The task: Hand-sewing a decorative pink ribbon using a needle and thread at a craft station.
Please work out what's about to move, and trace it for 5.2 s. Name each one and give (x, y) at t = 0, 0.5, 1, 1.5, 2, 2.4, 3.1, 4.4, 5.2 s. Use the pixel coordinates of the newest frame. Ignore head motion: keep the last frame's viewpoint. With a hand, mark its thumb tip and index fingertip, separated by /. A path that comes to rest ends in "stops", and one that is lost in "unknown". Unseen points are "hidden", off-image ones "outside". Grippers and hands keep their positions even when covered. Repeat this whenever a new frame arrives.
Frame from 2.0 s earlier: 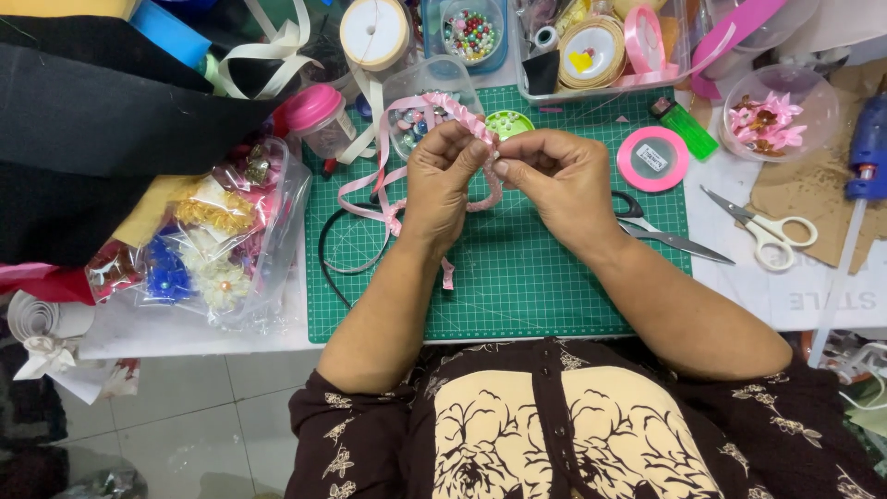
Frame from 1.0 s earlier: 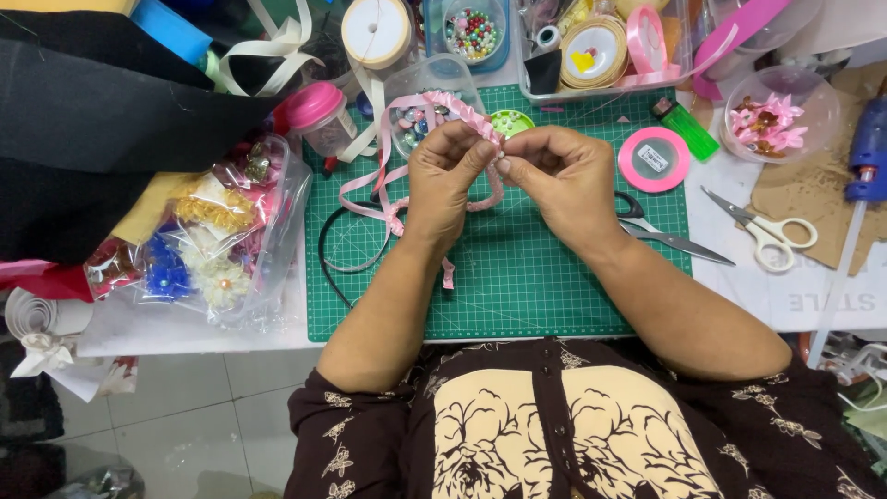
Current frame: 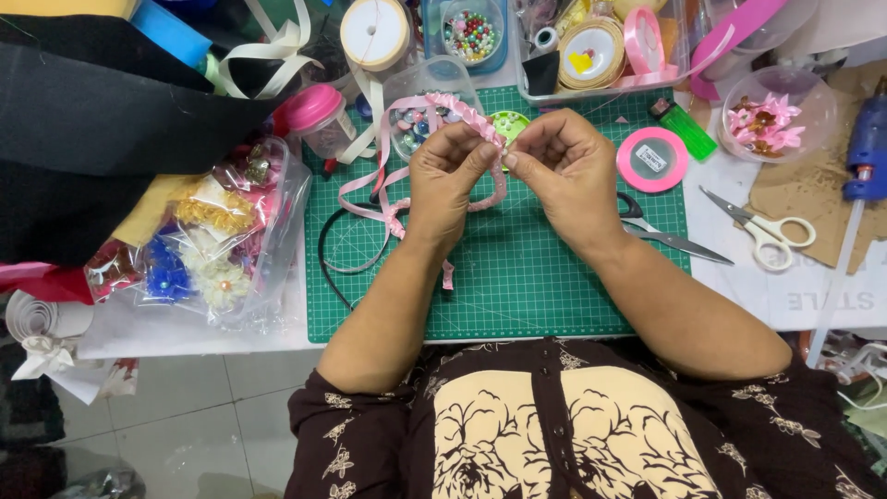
pink braided ribbon: (485, 130) (494, 132) (504, 131) (521, 153) (512, 148) (515, 149) (528, 158) (502, 142) (457, 139)
sewing needle with white thread: (503, 150) (513, 150) (521, 141) (671, 52) (762, 21) (525, 198) (612, 98) (627, 88) (561, 141)
left hand: (498, 144)/(488, 125) (509, 148)/(496, 126) (518, 157)/(500, 122) (515, 179)/(521, 143) (505, 178)/(516, 140) (505, 178)/(512, 141) (517, 180)/(532, 145) (497, 162)/(502, 138) (454, 127)/(456, 108)
right hand: (507, 154)/(522, 139) (513, 154)/(526, 131) (524, 136)/(521, 135) (677, 45)/(680, 49) (772, 48)/(763, 44) (528, 211)/(518, 201) (620, 87)/(620, 92) (636, 77)/(638, 87) (575, 132)/(555, 140)

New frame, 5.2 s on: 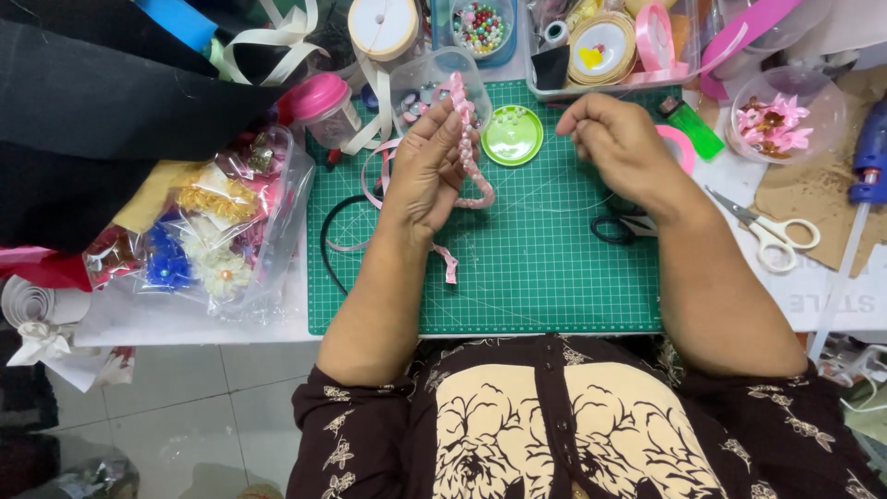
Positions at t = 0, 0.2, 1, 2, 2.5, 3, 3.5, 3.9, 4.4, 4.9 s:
pink braided ribbon: (464, 132) (465, 131) (466, 134) (466, 133) (468, 133) (487, 127) stops
sewing needle with white thread: (568, 136) (537, 127) (528, 118) (521, 120) (517, 116) (509, 144) (510, 142) (512, 142) (509, 145) (508, 151)
left hand: (461, 119)/(464, 100) (461, 117)/(462, 101) (462, 117)/(463, 100) (462, 117)/(463, 100) (465, 118)/(466, 100) (481, 129)/(479, 110) (494, 134)/(486, 115) (486, 132)/(489, 121) (492, 129)/(486, 128) (497, 134)/(483, 96)
right hand: (584, 128)/(563, 135) (557, 122)/(539, 119) (549, 116)/(548, 127) (540, 124)/(538, 124) (532, 127)/(528, 116) (519, 149)/(515, 128) (519, 148)/(517, 126) (519, 146)/(517, 126) (516, 149)/(514, 131) (506, 157)/(515, 139)

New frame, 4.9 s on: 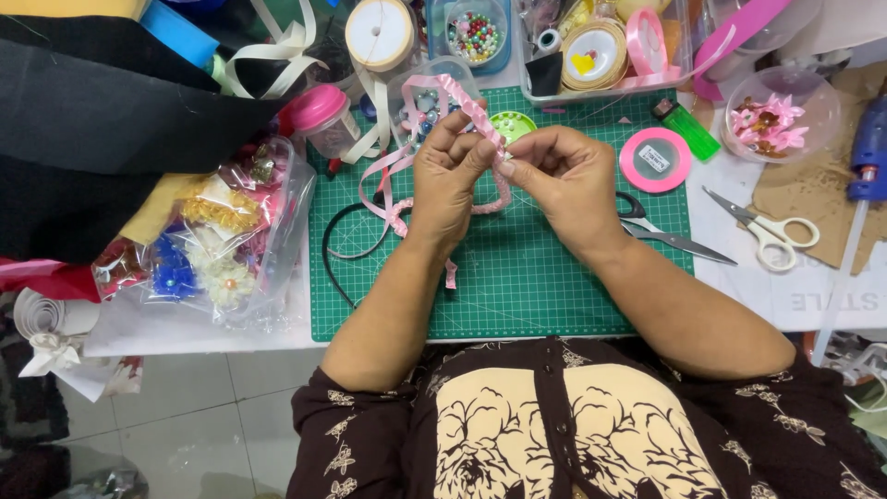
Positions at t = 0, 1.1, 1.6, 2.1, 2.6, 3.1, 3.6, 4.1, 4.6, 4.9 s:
pink braided ribbon: (488, 132) (494, 140) (511, 152) (506, 155) (504, 151) (510, 154) (519, 157) (501, 144) stops
sewing needle with white thread: (503, 157) (508, 163) (523, 146) (742, 41) (573, 115) (549, 159) (617, 94) (610, 94) (618, 86) (618, 83)
left hand: (493, 141)/(478, 104) (508, 166)/(496, 96) (515, 172)/(515, 119) (505, 176)/(518, 115) (503, 172)/(515, 111) (509, 172)/(517, 122) (521, 180)/(531, 123) (509, 168)/(516, 119) (505, 165)/(521, 139) (510, 178)/(512, 148)
right hand: (501, 163)/(510, 146) (493, 185)/(504, 149) (525, 144)/(518, 143) (775, 8)/(766, 8) (590, 129)/(580, 106) (555, 160)/(552, 155) (632, 83)/(625, 91) (620, 84)/(623, 93) (627, 75)/(629, 85) (622, 73)/(625, 81)

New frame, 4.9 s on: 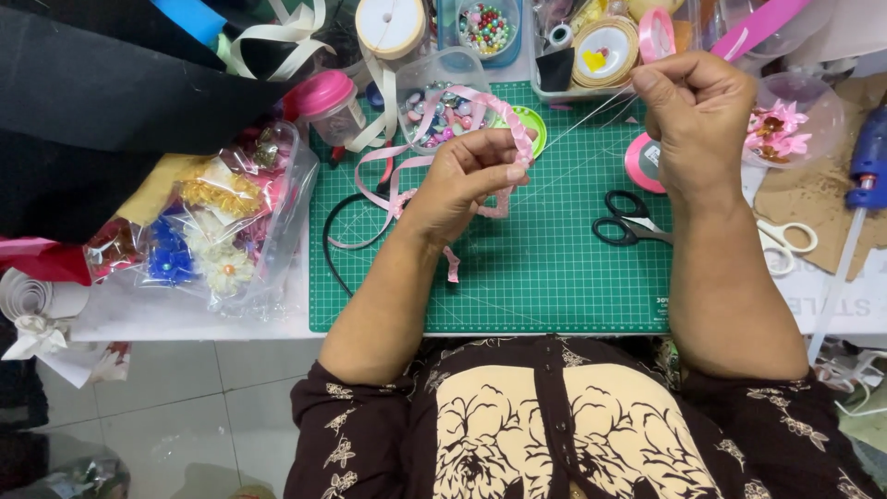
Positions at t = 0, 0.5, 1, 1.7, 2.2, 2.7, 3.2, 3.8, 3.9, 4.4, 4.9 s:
pink braided ribbon: (517, 139) (507, 136) (480, 134) (486, 134) (482, 132) (482, 132) (484, 132) (493, 129) (496, 130) stops
sewing needle with white thread: (632, 83) (624, 88) (602, 136) (557, 121) (527, 122) (525, 122) (517, 121) (532, 127) (527, 135) (519, 141) (519, 141)
left hand: (521, 174)/(524, 143) (513, 156)/(514, 145) (479, 138)/(472, 123) (484, 137)/(479, 125) (480, 130)/(477, 116) (480, 130)/(476, 117) (481, 126)/(476, 122) (491, 128)/(485, 122) (494, 128)/(489, 123) (505, 130)/(496, 124) (510, 134)/(499, 128)
right hand: (637, 72)/(639, 81) (627, 78)/(632, 87) (611, 127)/(605, 131) (566, 124)/(558, 113) (536, 126)/(530, 118) (533, 127)/(530, 120) (532, 128)/(521, 128) (538, 128)/(530, 112) (534, 138)/(526, 119) (527, 140)/(522, 122) (528, 144)/(524, 127)

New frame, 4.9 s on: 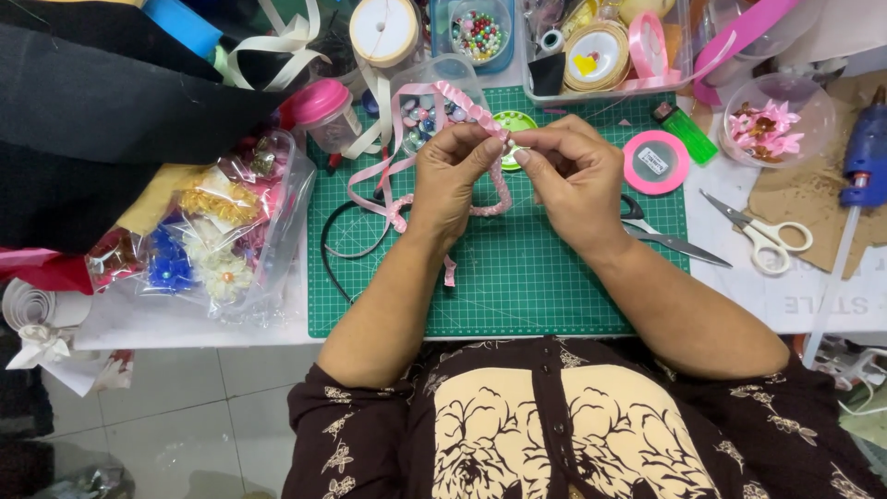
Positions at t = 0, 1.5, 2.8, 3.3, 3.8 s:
sewing needle with white thread: (511, 146) (511, 151) (511, 147) (509, 154) (504, 164)
left hand: (503, 138)/(492, 132) (496, 132)/(497, 134) (499, 133)/(500, 136) (501, 136)/(503, 140) (503, 147)/(503, 152)
right hand: (521, 149)/(516, 131) (517, 152)/(514, 144) (511, 151)/(514, 143) (503, 155)/(516, 145) (497, 162)/(512, 164)

